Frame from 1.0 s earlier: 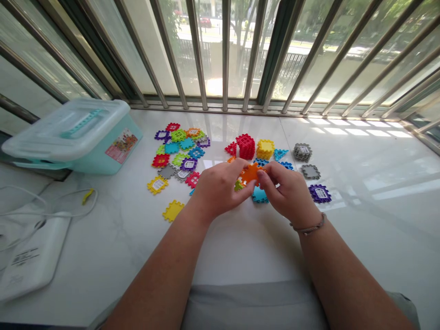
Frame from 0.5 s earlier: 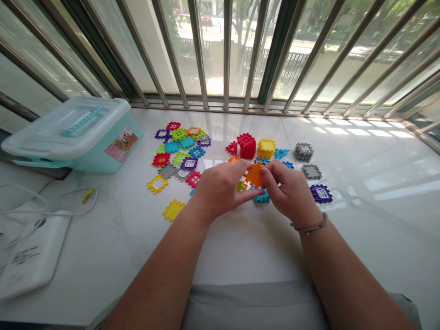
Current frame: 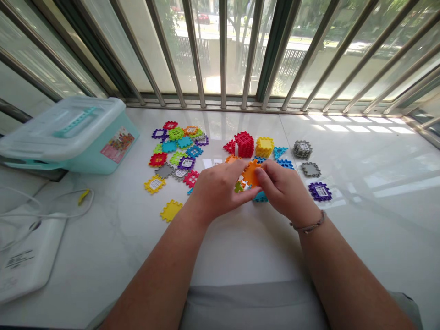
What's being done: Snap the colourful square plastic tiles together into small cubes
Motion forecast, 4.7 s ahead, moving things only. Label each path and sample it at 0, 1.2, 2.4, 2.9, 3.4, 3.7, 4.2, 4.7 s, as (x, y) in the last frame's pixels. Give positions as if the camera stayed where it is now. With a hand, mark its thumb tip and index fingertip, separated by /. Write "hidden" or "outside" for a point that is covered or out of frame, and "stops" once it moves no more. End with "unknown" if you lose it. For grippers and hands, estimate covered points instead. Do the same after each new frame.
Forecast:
orange square tile: (252, 173) (253, 168) (247, 165) (246, 165) stops
left hand: (258, 187)/(247, 170) (244, 166)/(235, 180) (243, 165)/(230, 181) (244, 166)/(232, 182) (243, 167)/(232, 181) (243, 167)/(233, 181) (245, 169)/(237, 180) (245, 171)/(241, 179)
right hand: (255, 171)/(265, 183) (248, 180)/(260, 160) (249, 181)/(245, 167) stops

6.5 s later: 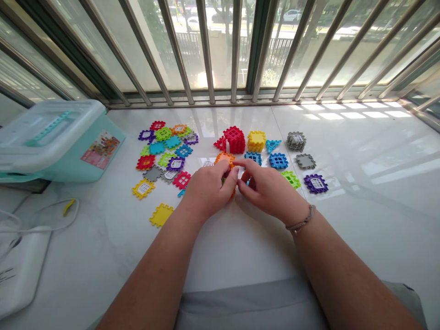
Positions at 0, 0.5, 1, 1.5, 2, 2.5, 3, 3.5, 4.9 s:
orange square tile: (229, 162) (233, 160) (233, 160) (237, 160) (237, 161) (233, 162) (231, 163) (237, 165) (286, 135)
left hand: (236, 171)/(228, 182) (234, 166)/(224, 180) (231, 164)/(220, 181) (232, 165)/(221, 180) (232, 166)/(221, 180) (244, 167)/(233, 178) (243, 168)/(227, 182) (231, 160)/(223, 178) (218, 152)/(210, 177)
right hand: (241, 183)/(233, 166) (238, 177)/(235, 164) (239, 178)/(237, 166) (240, 176)/(251, 163) (238, 177)/(244, 160) (241, 178)/(242, 163) (238, 183)/(238, 171) (233, 181)/(246, 165) (277, 141)/(302, 138)

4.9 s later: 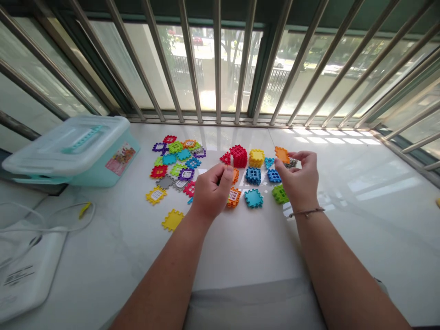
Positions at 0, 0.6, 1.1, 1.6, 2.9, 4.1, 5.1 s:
orange square tile: (282, 155) (348, 201) (229, 171) (227, 170) (234, 171) stops
lime green square tile: hidden hidden hidden hidden (245, 180) (289, 193) (289, 193)
left hand: (230, 167)/(222, 186) (192, 155)/(196, 174) (186, 153)/(191, 169) unknown
right hand: (274, 159)/(294, 158) (331, 208)/(368, 210) (228, 173)/(237, 169) (225, 171)/(234, 168) (254, 176)/(253, 177) (267, 187)/(274, 171) (232, 202)/(235, 190)

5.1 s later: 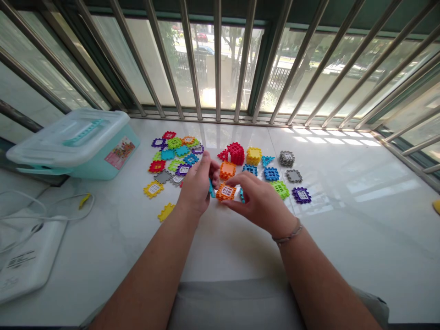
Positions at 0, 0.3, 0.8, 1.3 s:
turquoise plastic tile: (212, 189) (222, 193) (225, 173) (231, 182)
left hand: (210, 146)/(217, 169) (225, 157)/(226, 174) (235, 170)/(224, 164) (238, 177)/(230, 170)
right hand: (226, 198)/(229, 186) (225, 198)/(223, 193) (231, 182)/(241, 178) (229, 191)/(228, 176)

